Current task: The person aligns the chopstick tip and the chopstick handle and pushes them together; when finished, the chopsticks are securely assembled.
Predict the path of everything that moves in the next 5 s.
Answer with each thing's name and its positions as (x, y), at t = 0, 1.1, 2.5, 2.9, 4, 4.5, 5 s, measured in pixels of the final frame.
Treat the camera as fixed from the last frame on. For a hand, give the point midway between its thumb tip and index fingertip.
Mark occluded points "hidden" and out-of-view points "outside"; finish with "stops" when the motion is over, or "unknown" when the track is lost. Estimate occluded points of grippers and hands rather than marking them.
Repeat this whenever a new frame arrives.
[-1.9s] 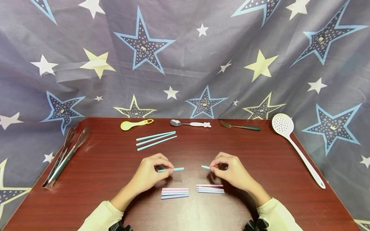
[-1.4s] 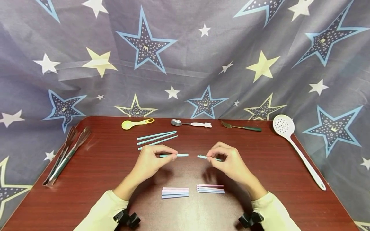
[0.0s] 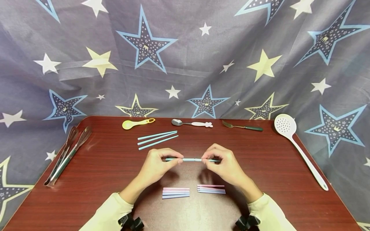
teal chopstick handle: (179, 160) (179, 160) (165, 153) (152, 149) stops
teal chopstick tip: (207, 160) (205, 160) (189, 149) (174, 143) stops
left hand: (179, 159) (181, 161) (154, 154) (144, 150) (143, 151) (169, 176) (176, 190)
right hand: (198, 160) (196, 161) (207, 159) (204, 174) (202, 186) stops

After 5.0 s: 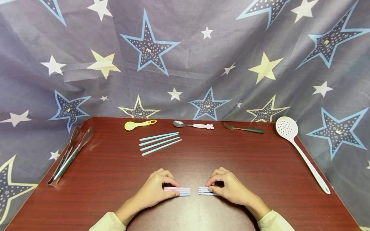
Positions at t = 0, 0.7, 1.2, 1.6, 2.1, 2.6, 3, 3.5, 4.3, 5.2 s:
pink chopstick handle: (177, 189) (177, 187) (176, 184) (175, 171) (179, 162) (181, 165) stops
pink chopstick tip: (211, 187) (212, 187) (213, 183) (217, 170) (213, 162) (210, 164) stops
left hand: (176, 190) (176, 187) (175, 183) (175, 170) (179, 161) (180, 164) (181, 165) stops
right hand: (204, 188) (204, 188) (206, 182) (210, 170) (206, 162) (203, 164) (201, 165) stops

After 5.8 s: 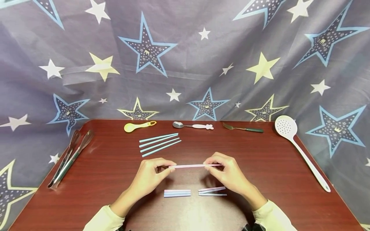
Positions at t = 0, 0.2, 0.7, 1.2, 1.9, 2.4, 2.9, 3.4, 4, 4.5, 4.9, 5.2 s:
pink chopstick handle: (176, 167) (177, 165) (164, 158) (158, 156) (155, 156) stops
pink chopstick tip: (205, 166) (205, 165) (187, 154) (179, 150) (176, 148) stops
pink chopstick handle: (177, 191) (177, 191) (177, 191) (177, 191) (177, 191) (177, 191) (177, 191) (177, 191) (178, 191) (177, 189) (176, 176) (178, 163)
pink chopstick tip: (212, 189) (212, 189) (212, 189) (212, 189) (212, 188) (212, 188) (212, 188) (212, 188) (212, 188) (213, 185) (215, 171) (211, 163)
left hand: (172, 167) (167, 166) (154, 159) (149, 157) (147, 158) (145, 158) (162, 166) (180, 192) (181, 192) (180, 189) (179, 175) (181, 164)
right hand: (201, 166) (202, 166) (210, 170) (205, 188) (205, 188) (205, 188) (205, 188) (205, 188) (205, 188) (206, 185) (207, 171) (205, 164)

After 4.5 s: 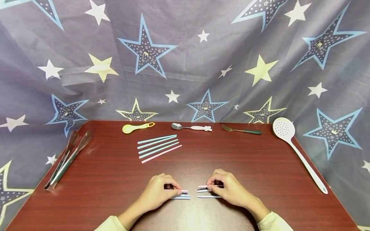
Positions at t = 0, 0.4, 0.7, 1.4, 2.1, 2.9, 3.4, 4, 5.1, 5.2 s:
pink chopstick handle: (175, 191) (174, 177) (176, 164) (178, 164) (181, 165) (183, 165) (184, 167) (180, 168) (154, 161) (154, 161)
pink chopstick tip: (211, 186) (213, 172) (210, 164) (207, 164) (206, 165) (207, 165) (207, 167) (206, 167) (174, 154) (175, 153)
left hand: (178, 191) (177, 177) (179, 165) (182, 164) (183, 165) (183, 166) (183, 167) (174, 169) (144, 164) (144, 164)
right hand: (204, 186) (206, 173) (203, 165) (201, 164) (199, 166) (197, 166) (196, 168) (199, 168) (204, 186) (204, 187)

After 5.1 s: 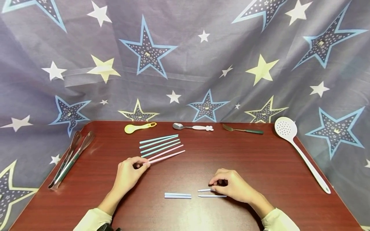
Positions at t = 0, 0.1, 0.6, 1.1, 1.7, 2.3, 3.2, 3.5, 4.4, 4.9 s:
blue chopstick handle: (178, 194) (178, 194) (178, 194) (178, 194) (178, 194) (178, 194) (177, 191) (175, 179) (178, 167) (179, 169)
blue chopstick tip: (211, 190) (211, 190) (211, 188) (211, 187) (212, 185) (212, 184) (212, 183) (213, 177) (208, 166) (207, 167)
left hand: (146, 163) (146, 163) (146, 163) (148, 162) (176, 186) (178, 194) (178, 190) (175, 179) (178, 167) (179, 168)
right hand: (206, 186) (206, 187) (206, 188) (206, 187) (206, 186) (206, 184) (206, 183) (208, 177) (204, 166) (203, 168)

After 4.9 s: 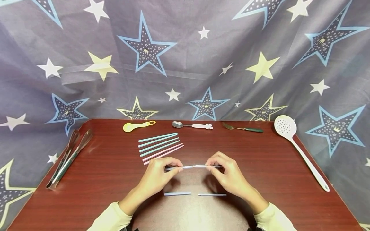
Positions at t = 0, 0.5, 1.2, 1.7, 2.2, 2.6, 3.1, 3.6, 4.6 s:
blue chopstick handle: (179, 168) (179, 169) (179, 170) (181, 164) (181, 164) (182, 165) (179, 166) (170, 163) (158, 163)
blue chopstick tip: (207, 166) (207, 167) (205, 168) (208, 163) (207, 162) (206, 163) (204, 164) (196, 159) (178, 153)
left hand: (179, 167) (180, 168) (181, 169) (176, 166) (177, 165) (178, 165) (172, 167) (156, 164) (147, 166)
right hand: (203, 167) (202, 167) (201, 168) (204, 163) (205, 163) (205, 164) (203, 165) (208, 163) (206, 192)

